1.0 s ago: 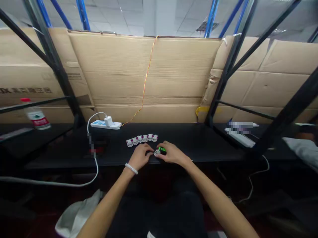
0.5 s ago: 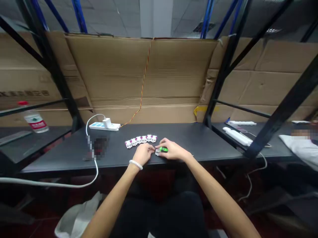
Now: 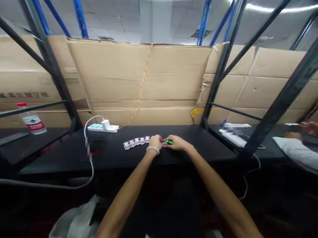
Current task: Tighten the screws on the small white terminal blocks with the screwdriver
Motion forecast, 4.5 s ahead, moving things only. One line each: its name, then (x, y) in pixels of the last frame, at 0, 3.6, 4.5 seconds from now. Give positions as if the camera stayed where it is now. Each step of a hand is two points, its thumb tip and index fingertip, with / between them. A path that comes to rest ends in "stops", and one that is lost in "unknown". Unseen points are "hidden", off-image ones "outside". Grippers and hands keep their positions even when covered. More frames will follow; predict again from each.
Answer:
green and black screwdriver: (170, 142) (169, 151) (166, 150)
white and purple terminal block: (151, 141) (151, 141) (152, 147)
left hand: (160, 144)/(162, 142) (131, 185)/(138, 175) (151, 150)/(155, 146)

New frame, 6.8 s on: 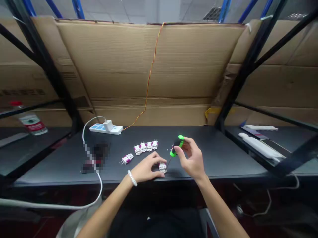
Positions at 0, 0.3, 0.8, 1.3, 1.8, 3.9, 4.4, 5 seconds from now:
green and black screwdriver: (175, 149) (175, 149) (172, 150) (172, 149) (172, 152) (167, 152) (167, 153) (172, 151)
white and purple terminal block: (162, 168) (162, 168) (161, 168) (162, 168) (161, 168) (154, 173) (154, 173) (161, 171)
left hand: (165, 178)/(167, 164) (165, 177)/(167, 163) (165, 177)/(166, 164) (165, 178)/(166, 164) (165, 178)/(167, 164) outside outside (165, 176)/(161, 169)
right hand: (174, 147)/(177, 139) (176, 148)/(178, 136) (174, 145)/(173, 136) (174, 143)/(171, 132) (172, 150)/(171, 136) (172, 150)/(171, 136) (170, 150)/(170, 137) (171, 145)/(172, 133)

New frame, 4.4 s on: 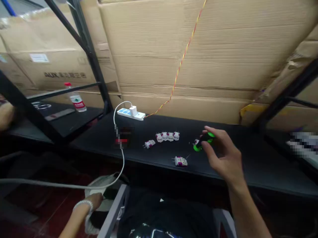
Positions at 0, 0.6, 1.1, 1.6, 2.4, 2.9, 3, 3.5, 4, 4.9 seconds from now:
left hand: (109, 196)/(108, 197) (186, 167)/(182, 160) (176, 158)/(189, 156) (183, 163)/(189, 157) (185, 166)/(189, 155) stops
right hand: (203, 142)/(204, 128) (204, 138)/(207, 124) (205, 140)/(205, 129) (203, 139)/(205, 125) (209, 139)/(205, 123) (206, 140)/(208, 128) (211, 138)/(209, 125) (208, 140)/(208, 125) (209, 139)/(208, 127) (201, 142)/(208, 127)

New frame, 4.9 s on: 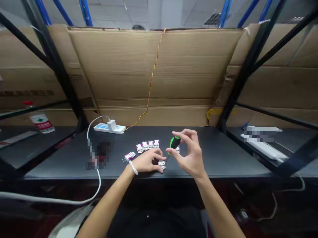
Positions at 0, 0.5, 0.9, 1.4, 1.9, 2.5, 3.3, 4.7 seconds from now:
green and black screwdriver: (172, 146) (173, 145) (178, 143) (182, 141) (182, 142) (190, 138) (171, 147) (171, 147)
left hand: (165, 174)/(167, 162) (165, 172)/(166, 166) (166, 168)/(165, 169) (167, 164)/(163, 166) (165, 161)/(161, 164) (173, 159)/(169, 159) (161, 169)/(166, 165) (161, 169)/(166, 165)
right hand: (170, 146)/(172, 133) (177, 142)/(177, 126) (181, 141)/(182, 125) (185, 139)/(187, 124) (185, 139)/(186, 123) (192, 137)/(195, 121) (170, 144)/(171, 132) (172, 144)/(172, 131)

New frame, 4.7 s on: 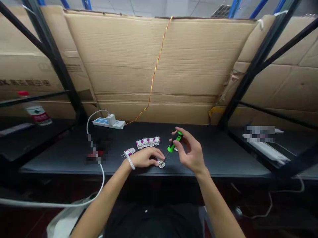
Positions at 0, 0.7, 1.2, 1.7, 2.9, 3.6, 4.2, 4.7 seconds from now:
right hand: (175, 142)/(175, 129) (173, 143)/(174, 129) (172, 144)/(174, 129) (166, 146)/(171, 133) (171, 144)/(172, 132) (170, 146)/(171, 132) (176, 143)/(173, 132) (173, 144)/(171, 132)

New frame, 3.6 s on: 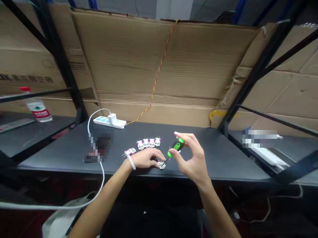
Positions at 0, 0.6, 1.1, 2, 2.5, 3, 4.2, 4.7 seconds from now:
right hand: (172, 148)/(174, 133) (179, 145)/(176, 134) (176, 145)/(174, 133) (178, 144)/(176, 130) (176, 146)/(178, 129) (175, 145)/(176, 132) (178, 145)/(177, 129) (173, 146)/(177, 130)

